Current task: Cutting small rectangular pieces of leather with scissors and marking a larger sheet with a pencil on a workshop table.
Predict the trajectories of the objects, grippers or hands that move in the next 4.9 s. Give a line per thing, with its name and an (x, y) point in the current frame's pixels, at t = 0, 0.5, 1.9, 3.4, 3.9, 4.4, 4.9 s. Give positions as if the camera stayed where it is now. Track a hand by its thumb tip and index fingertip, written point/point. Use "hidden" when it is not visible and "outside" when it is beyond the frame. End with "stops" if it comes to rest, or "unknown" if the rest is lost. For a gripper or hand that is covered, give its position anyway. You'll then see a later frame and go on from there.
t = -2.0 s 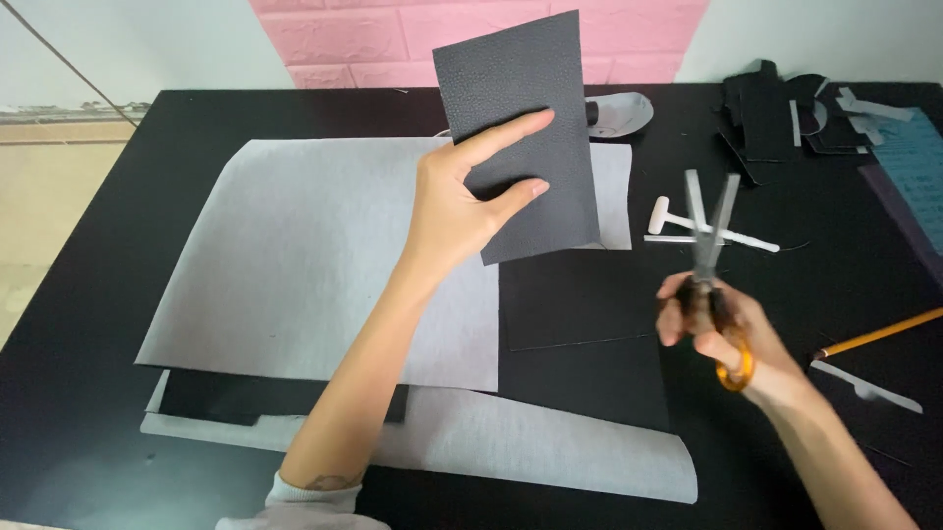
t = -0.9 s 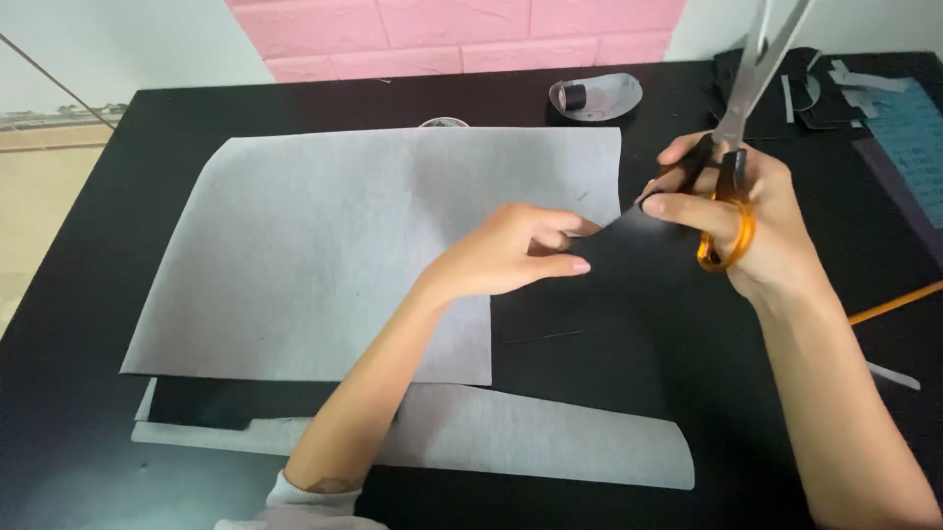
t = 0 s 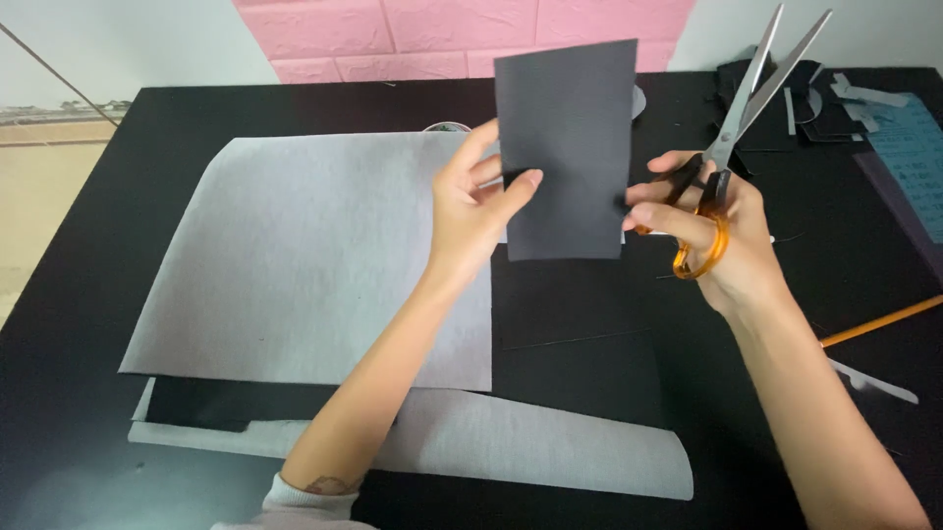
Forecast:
black leather rectangle: (566, 150) (518, 121) (570, 217) (553, 184) (557, 154) (572, 138) (416, 93)
orange-handled scissors: (716, 159) (657, 186) (702, 166) (703, 169) (680, 206) (712, 231) (604, 280)
left hand: (539, 173)/(524, 119) (495, 149)/(478, 102) (508, 239)/(513, 179) (515, 198)/(503, 198) (545, 169)/(472, 91) (601, 202)/(606, 164) (475, 162)/(510, 174)
right hand: (637, 212)/(648, 172) (627, 209)/(611, 193) (628, 219)/(657, 176) (634, 230)/(639, 187) (587, 228)/(622, 201) (605, 241)/(630, 212) (585, 363)/(547, 302)

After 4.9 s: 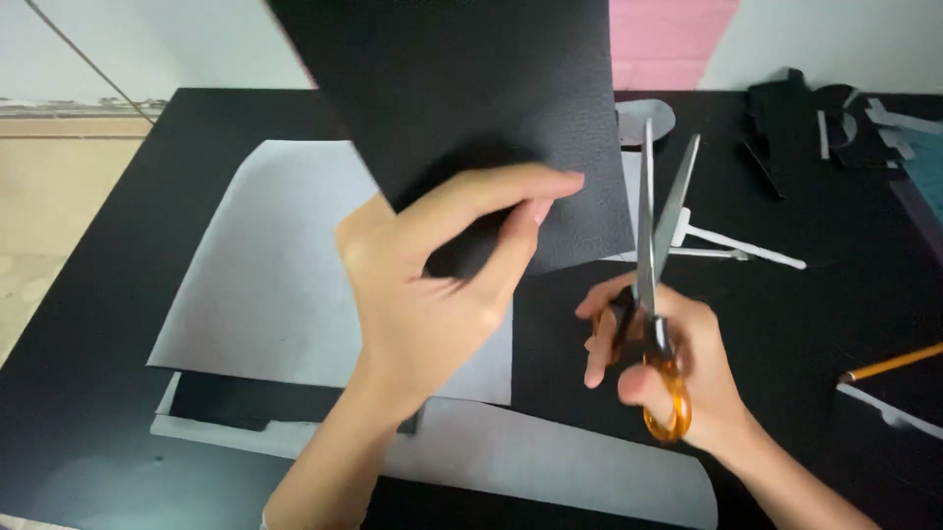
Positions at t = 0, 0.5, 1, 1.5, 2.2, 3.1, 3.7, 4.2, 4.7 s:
black leather rectangle: (479, 110) (410, 121) (407, 133) (404, 135) (421, 121) (486, 114) (530, 118) (535, 114) (547, 121)
orange-handled scissors: (645, 302) (631, 343) (643, 349) (639, 342) (639, 335) (651, 332) (655, 319) (631, 277) (644, 277)
left hand: (531, 180)/(568, 194) (549, 194)/(535, 171) (556, 189)/(539, 177) (559, 205)/(546, 186) (565, 210)/(537, 169) (591, 240)/(574, 166) (612, 246)/(590, 154) (599, 214)/(584, 127) (613, 223)/(598, 138)
right hand: (629, 386)/(581, 320) (635, 449)/(582, 345) (653, 463)/(589, 350) (648, 463)/(585, 345) (617, 447)/(594, 354) (624, 433)/(602, 342) (633, 407)/(605, 335) (595, 335)/(605, 311) (609, 334)/(609, 302)

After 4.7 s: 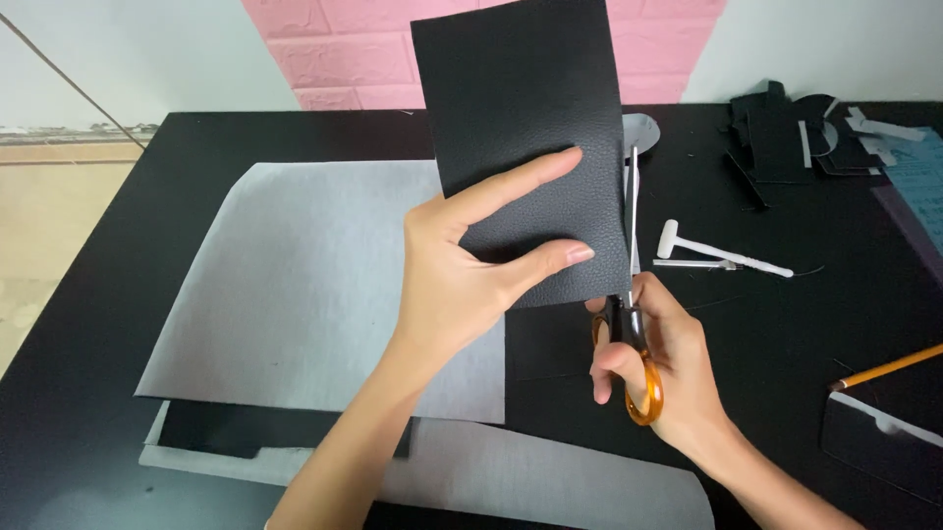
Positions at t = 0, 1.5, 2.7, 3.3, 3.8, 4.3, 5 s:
black leather rectangle: (525, 147) (564, 168) (533, 208) (562, 238) (560, 231) (550, 202) (593, 210)
orange-handled scissors: (629, 294) (665, 282) (647, 303) (671, 265) (667, 252) (694, 249) (801, 205)
left hand: (593, 245)/(575, 163) (621, 273)/(611, 188) (570, 259)/(565, 162) (588, 251)/(598, 191) (591, 246)/(594, 181) (575, 216)/(580, 163) (529, 190)/(492, 102)
right hand: (596, 354)/(597, 320) (618, 339)/(608, 300) (597, 360)/(579, 294) (606, 360)/(602, 287) (614, 348)/(621, 319) (646, 287)/(634, 278) (686, 246)/(719, 216)

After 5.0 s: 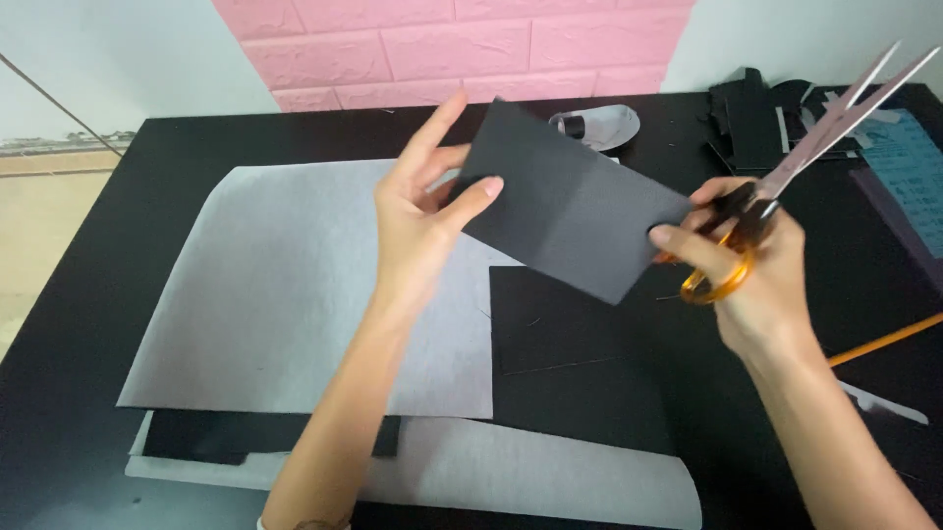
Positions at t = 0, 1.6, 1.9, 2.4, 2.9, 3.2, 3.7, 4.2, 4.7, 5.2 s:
black leather rectangle: (567, 202) (583, 249) (608, 243) (578, 271) (525, 286) (533, 255) (514, 266) (535, 299) (560, 291) (567, 286)
orange-handled scissors: (766, 188) (702, 213) (705, 211) (711, 218) (829, 261) (808, 265) (817, 265) stops
black leather rectangle: (567, 333) (567, 333) (567, 333) (567, 333) (567, 333) (567, 333) (567, 333) (656, 337) (564, 327) (568, 319)
left hand: (502, 183)/(461, 96) (681, 330)/(690, 269) (602, 246)/(600, 197) (524, 245)/(520, 241) (485, 257)/(484, 249) (483, 229)/(480, 224) (445, 301)/(476, 303) (511, 320)/(509, 262) (529, 314)/(510, 267) (522, 316)/(524, 292)
right hand: (661, 235)/(692, 203) (651, 241)/(673, 229) (651, 241)/(671, 218) (663, 242)/(672, 217) (800, 276)/(845, 274) (814, 290)/(835, 264) (609, 330)/(605, 274) (725, 314)/(703, 288) (610, 332)/(610, 294) (608, 318)/(610, 290)

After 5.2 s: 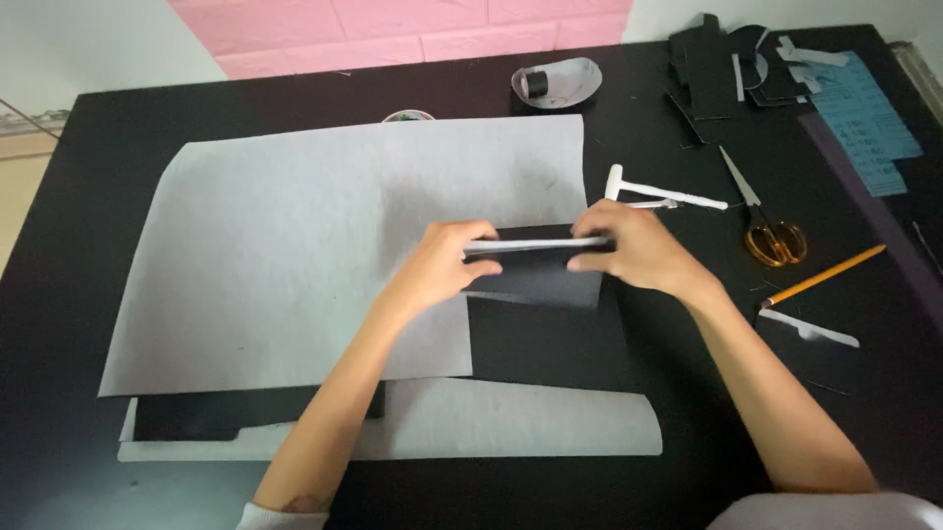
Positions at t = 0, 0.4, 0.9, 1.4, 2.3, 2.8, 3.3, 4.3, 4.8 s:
black leather rectangle: (535, 244) (546, 211) (550, 226) (545, 215) (545, 212) (539, 217) (548, 223) stops
black leather rectangle: (535, 275) (562, 242) (551, 258) (546, 248) (544, 250) (539, 254) (546, 252) (547, 244) (545, 245)
left hand: (493, 276)/(494, 253) (485, 248)/(476, 216) (495, 252)/(494, 224) (491, 247)/(488, 235) (489, 252)/(480, 242) (487, 249)/(485, 233) (489, 246)/(490, 227) (483, 247)/(478, 241) (476, 241)/(472, 229)
right hand: (574, 272)/(575, 245) (592, 249)/(600, 219) (585, 252)/(598, 201) (601, 239)/(589, 226) (588, 236)/(582, 224) (594, 254)/(594, 241) (599, 241)/(595, 226) (608, 235)/(614, 226) (610, 229)/(615, 225)

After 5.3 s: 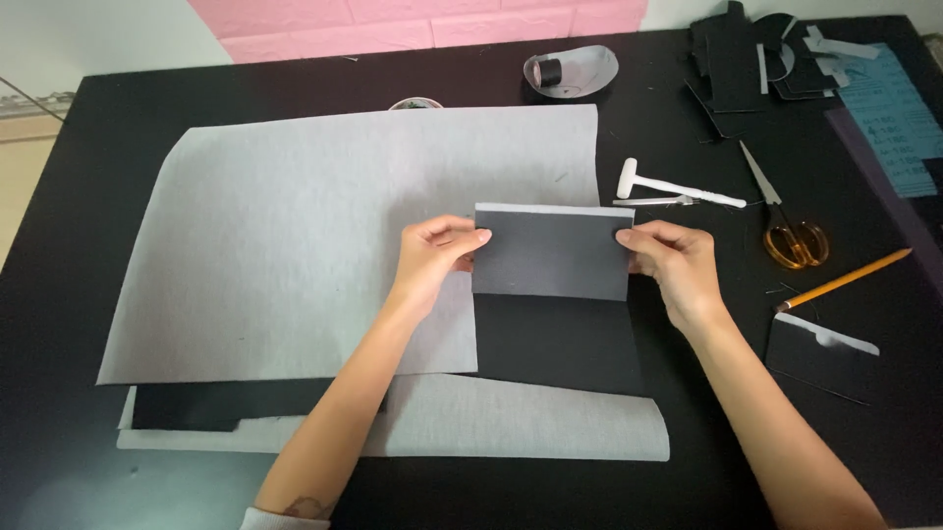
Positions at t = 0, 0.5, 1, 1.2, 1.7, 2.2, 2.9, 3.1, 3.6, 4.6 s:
black leather rectangle: (554, 209) (579, 210) (564, 231) (566, 227) (558, 271) (564, 266) (560, 272) (557, 273) (563, 271) (567, 255)
black leather rectangle: (553, 256) (582, 244) (572, 205) (570, 201) hidden hidden hidden hidden hidden hidden
left hand: (486, 236)/(480, 227) (561, 263)/(554, 250) (574, 270)/(571, 255) (582, 272)/(581, 260) (546, 246)/(532, 227) (552, 265)/(540, 244) (540, 249)/(533, 238) (528, 246)/(523, 244) (547, 275)/(539, 267) (535, 278)/(528, 280)
right hand: (621, 234)/(616, 235) (594, 248)/(593, 248) (582, 263)/(577, 259) (590, 261)/(585, 254) (592, 249)/(582, 249) (597, 247)/(589, 247) (598, 251)/(592, 252) (596, 253)/(589, 254) (601, 250)/(593, 248) (583, 266)/(583, 274)

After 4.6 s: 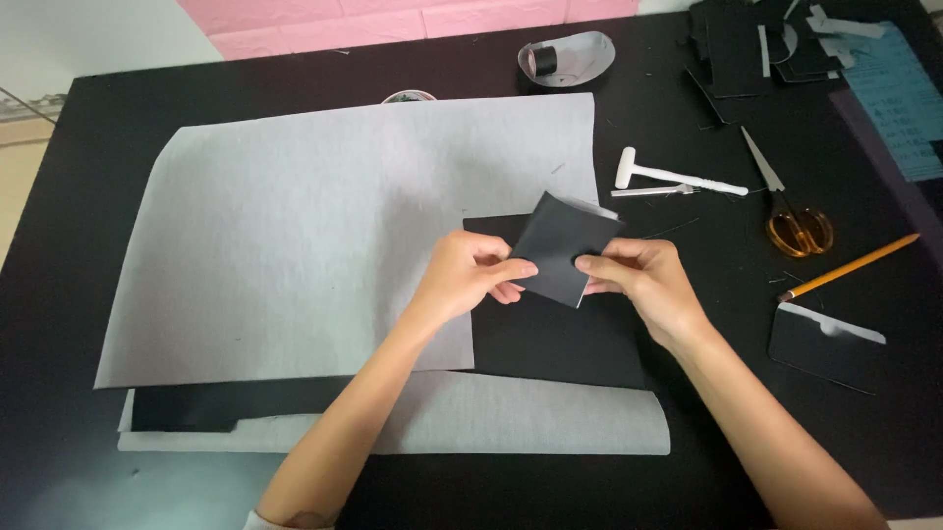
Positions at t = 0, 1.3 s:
black leather rectangle: (563, 249) (563, 308)
left hand: (531, 273)/(523, 275) (549, 282)/(550, 277)
right hand: (579, 259)/(580, 267) (563, 278)/(559, 277)

